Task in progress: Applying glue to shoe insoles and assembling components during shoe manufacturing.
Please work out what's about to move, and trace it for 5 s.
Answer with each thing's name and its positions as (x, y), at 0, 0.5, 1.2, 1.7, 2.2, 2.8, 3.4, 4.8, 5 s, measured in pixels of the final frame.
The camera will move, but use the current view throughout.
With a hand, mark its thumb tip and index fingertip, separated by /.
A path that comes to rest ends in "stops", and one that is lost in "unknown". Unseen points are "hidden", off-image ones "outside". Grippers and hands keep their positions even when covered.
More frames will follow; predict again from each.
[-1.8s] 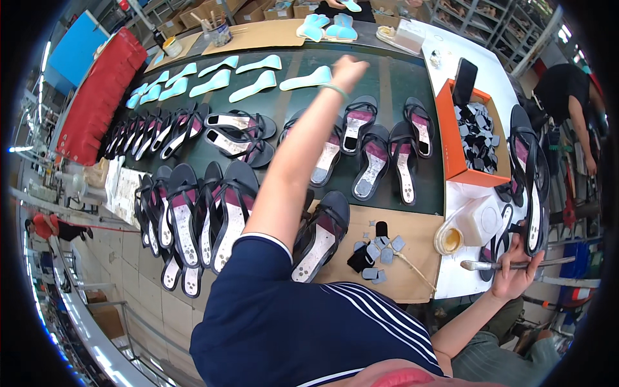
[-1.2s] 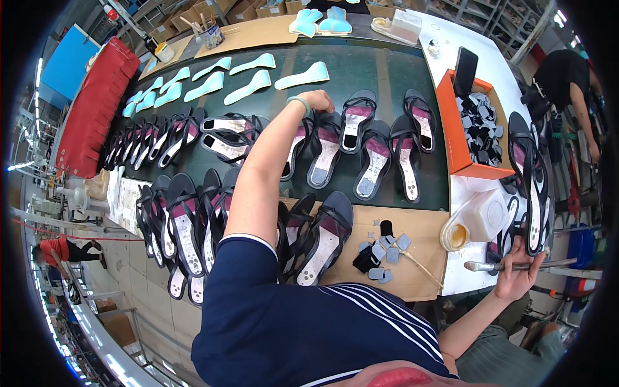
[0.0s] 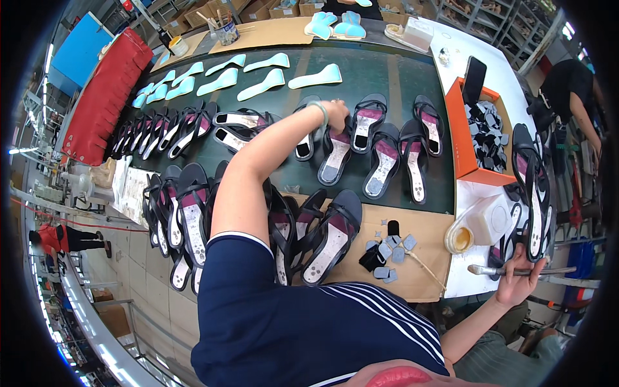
long wooden glue brush: (520, 272) (522, 268) (524, 266) (523, 265) (521, 262) (522, 248) (511, 275) (521, 315) (515, 310)
black sandal with white and purple footbed: (531, 192) (530, 189) (535, 192) (535, 192) (533, 188) (517, 169) (492, 147) (442, 172) (444, 172)
left hand: (334, 130)/(343, 118) (326, 98)/(335, 92) (317, 71)/(319, 70) (310, 65)/(311, 65) (301, 67)/(304, 74) (441, 90)/(435, 109) (462, 96)/(500, 127) (427, 151)/(446, 157) (432, 154)/(449, 161)
right hand: (543, 262)/(537, 239) (542, 257)/(535, 233) (547, 254)/(538, 231) (546, 256)/(536, 232) (545, 250)/(535, 227) (538, 242)/(533, 229) (532, 260)/(518, 230) (539, 309)/(540, 295) (536, 305)/(536, 291)

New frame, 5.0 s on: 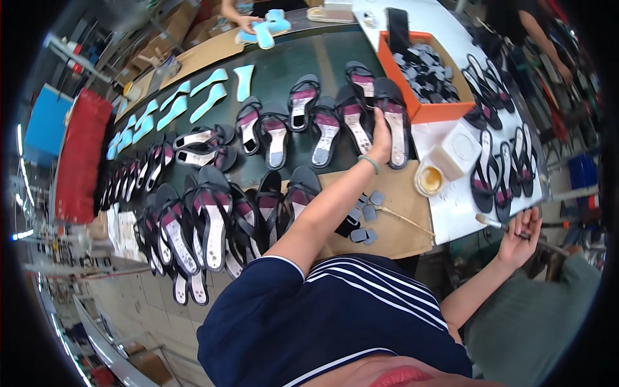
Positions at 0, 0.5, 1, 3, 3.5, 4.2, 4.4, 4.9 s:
long wooden glue brush: (518, 234) (517, 233) (519, 243) (500, 228) (499, 229) (426, 175) (376, 172) (384, 165)
black sandal with white and purple footbed: (393, 122) (393, 124) (399, 125) (399, 125) (396, 127) (356, 87) (293, 65) (294, 74)
left hand: (375, 110)/(397, 111) (375, 87)/(373, 89) (271, 85)/(268, 89) unknown
right hand: (540, 222)/(534, 207) (538, 219)/(530, 208) (539, 224)/(532, 211) (504, 211)/(505, 218) (504, 212)/(502, 216) (415, 183)/(414, 183) (380, 197)/(388, 189) (385, 192)/(390, 187)

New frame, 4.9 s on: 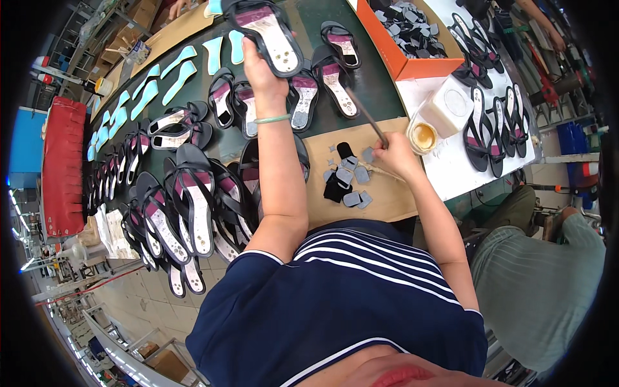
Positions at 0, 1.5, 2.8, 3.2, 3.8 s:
long wooden glue brush: (372, 124) (360, 128) (411, 81) (351, 70) (332, 83)
black sandal with white and purple footbed: (268, 34) (288, 46) (343, 48) (230, 48) (190, 69)
small black heel pad: hidden hidden (376, 67) (354, 101) (345, 108)
small grey heel pad: hidden (298, 67) (348, 81) (252, 70) (215, 82)
left hand: (242, 40)/(270, 22) (259, 42)/(292, 37) (315, 35)/(360, 46) (211, 44)/(235, 37) (165, 78)/(187, 57)
right hand: (376, 153)/(380, 147) (363, 156)/(368, 151) (386, 70)/(390, 65) (362, 99)/(359, 93) (348, 104)/(343, 101)

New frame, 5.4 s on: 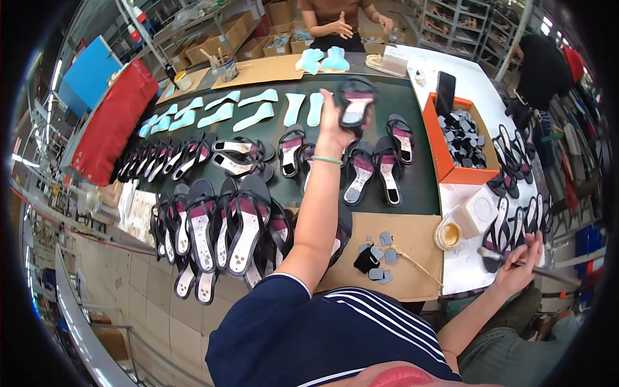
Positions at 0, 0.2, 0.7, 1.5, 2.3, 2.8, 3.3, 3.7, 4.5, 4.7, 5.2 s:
long wooden glue brush: (527, 267) (523, 287) (512, 291) (511, 295) (508, 298) (521, 318) (510, 321) (497, 332) (531, 250) (546, 255) (577, 195)
black sandal with white and purple footbed: (355, 104) (412, 136) (424, 171) (422, 170) (425, 180) (421, 178) (429, 179) stops
black sandal with white and purple footbed: hidden hidden hidden hidden hidden hidden (551, 221) (551, 221) (551, 221) (557, 221) (542, 189)
small grey heel pad: (352, 118) (415, 158) (421, 192) (421, 196) (421, 200) (416, 195) hidden hidden (426, 199) stops
left hand: (318, 92)/(356, 99) (395, 122)/(422, 133) (413, 162)/(431, 172) (412, 167)/(429, 176) (413, 166)/(431, 177) (412, 165)/(416, 177) (499, 196)/(502, 181) (510, 236)/(516, 221) (489, 255)/(492, 252) (489, 241)/(492, 238) (488, 163)/(486, 140)
right hand: (537, 245)/(536, 232) (545, 280)/(547, 257) (536, 294)/(535, 264) (534, 298)/(529, 270) (533, 301)/(525, 274) (539, 322)/(535, 298) (515, 300)/(510, 297) (497, 313)/(491, 308) (539, 235)/(538, 239) (555, 240)/(554, 242) (562, 192)/(563, 188)

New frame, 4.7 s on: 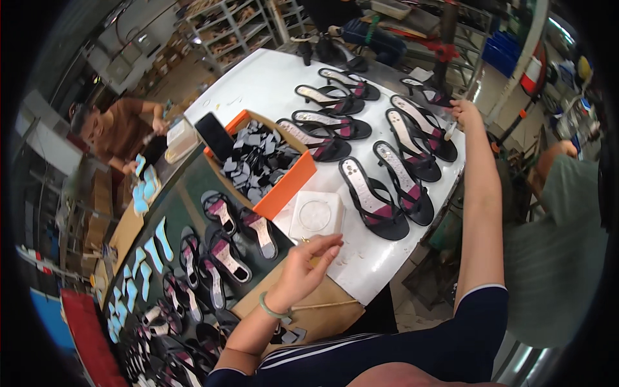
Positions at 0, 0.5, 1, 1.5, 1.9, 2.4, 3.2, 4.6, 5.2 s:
long wooden glue brush: (456, 121) (381, 82) (347, 236) (340, 245) (346, 231) (353, 243) (299, 295) (288, 284) (284, 289)
black sandal with white and purple footbed: (427, 94) (255, 216) (209, 281) (184, 277) (190, 278) (201, 275) (224, 295) (220, 297) (215, 303)
left hand: (336, 251)/(341, 239) (209, 238)/(210, 196) (189, 270)/(211, 258) (159, 282)/(170, 260) (167, 276)/(182, 257) (179, 268)/(197, 250) (211, 264)/(240, 244) (214, 266)/(242, 249) (208, 270)/(239, 254)
right hand: (449, 102)/(450, 103) (353, 113)/(354, 103) (307, 234)/(308, 243) (305, 253)/(322, 262) (322, 229)/(324, 245) (353, 219)/(339, 243) (266, 286)/(262, 279) (258, 267)/(255, 261) (250, 274)/(246, 267)

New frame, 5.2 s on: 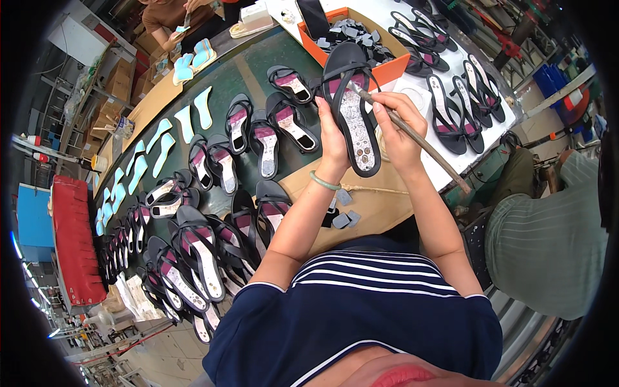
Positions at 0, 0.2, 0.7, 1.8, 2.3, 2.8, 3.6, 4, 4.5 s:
long wooden glue brush: (406, 130) (407, 131) (409, 129) (395, 128) (388, 128) (362, 138) (352, 153) (352, 164) (374, 184)
black sandal with white and purple footbed: (352, 109) (352, 110) (353, 111) (349, 104) (346, 104) (334, 98) (318, 96) stops
left hand: (315, 99)/(355, 95) (313, 99)/(356, 95) (315, 98)/(353, 93) (305, 93)/(348, 85) (309, 94)/(346, 85) (297, 105)/(328, 96) (300, 121)/(337, 121) (298, 120)/(333, 111) (299, 120)/(297, 91)
right hand: (378, 106)/(377, 98) (375, 108)/(374, 100) (375, 109)/(373, 102) (373, 108)/(375, 98) (369, 103)/(374, 96) (351, 103)/(359, 100) (340, 114)/(349, 115) (342, 127)/(348, 130) (355, 146)/(362, 150)

